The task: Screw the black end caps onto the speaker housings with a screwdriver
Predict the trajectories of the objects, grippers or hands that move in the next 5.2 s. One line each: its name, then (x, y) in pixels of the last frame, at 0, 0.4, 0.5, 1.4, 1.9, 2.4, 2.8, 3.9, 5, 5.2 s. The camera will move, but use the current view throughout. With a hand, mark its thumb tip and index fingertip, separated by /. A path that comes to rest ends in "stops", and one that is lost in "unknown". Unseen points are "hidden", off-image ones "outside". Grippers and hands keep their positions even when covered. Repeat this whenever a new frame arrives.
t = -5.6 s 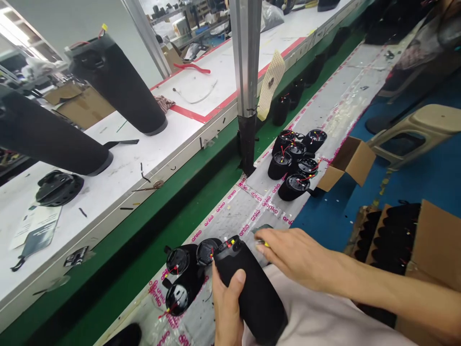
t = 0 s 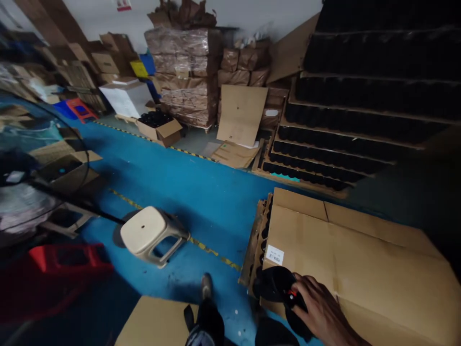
black cylindrical speaker housing: (301, 317) (263, 281) (267, 271) (288, 213) (289, 206) (287, 206) (288, 205) (291, 206) (292, 218) (292, 218)
black cylindrical speaker housing: (275, 285) (259, 252) (266, 244) (293, 205) (292, 201) (290, 201) (291, 201) (294, 201) (299, 206) (299, 206)
black cylindrical speaker housing: hidden hidden hidden (269, 180) (285, 181) (291, 185) (292, 183) (293, 185) (290, 192) (291, 192)
black cylindrical speaker housing: hidden hidden hidden (257, 176) (274, 175) (281, 177) (284, 176) (295, 176) (291, 184) (292, 185)
right hand: (298, 299)/(291, 292) (270, 266)/(273, 260) (275, 257)/(281, 253) (295, 211)/(297, 211) (292, 207)/(293, 206) (288, 204)/(289, 204) (288, 204)/(290, 203) (291, 203)/(293, 203) (298, 208)/(306, 214) unknown

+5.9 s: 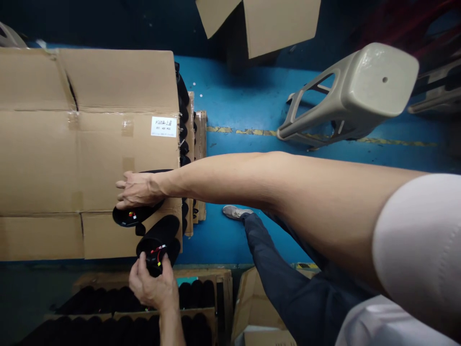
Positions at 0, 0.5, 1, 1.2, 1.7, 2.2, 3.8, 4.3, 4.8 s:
black cylindrical speaker housing: (147, 184) (147, 187) (156, 194) (155, 194) (150, 187) (150, 189) hidden (150, 194) (150, 194)
black cylindrical speaker housing: (137, 212) (138, 213) (150, 220) stops
black cylindrical speaker housing: (159, 262) (157, 265) (155, 272) (154, 272) (155, 273) (152, 277) (151, 279) (141, 291) (141, 291)
left hand: (164, 252)/(141, 254) (167, 253)/(142, 255) (167, 250)/(146, 252) (166, 250)/(145, 252) (167, 250)/(145, 252) (167, 252)/(144, 253) (171, 262)/(135, 269) (171, 265)/(115, 289) unknown

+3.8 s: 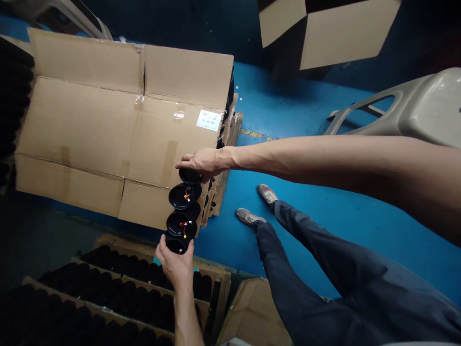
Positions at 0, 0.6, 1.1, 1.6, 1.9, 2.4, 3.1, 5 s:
flattened cardboard sheet with white label: (122, 135) (122, 135) (122, 135) (122, 135) (122, 135) (122, 135) (123, 123) (126, 124)
left hand: (190, 239)/(161, 235) (192, 241)/(147, 244) unknown

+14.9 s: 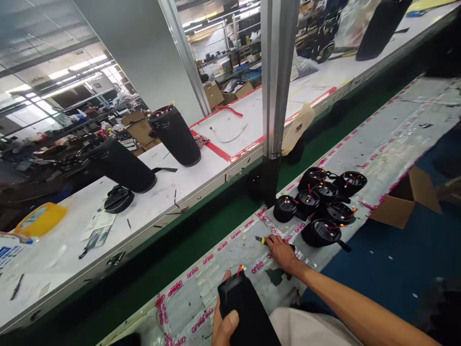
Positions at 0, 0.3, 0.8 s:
yellow and black utility knife: (274, 243) (273, 248) (271, 278)
black cylindrical speaker housing: (246, 312) (248, 317) (256, 329)
left hand: (230, 308)/(226, 285) (231, 309)/(226, 278) (227, 310)/(239, 297)
right hand: (264, 250)/(263, 242) (260, 243)/(262, 244) (273, 288)/(260, 275)

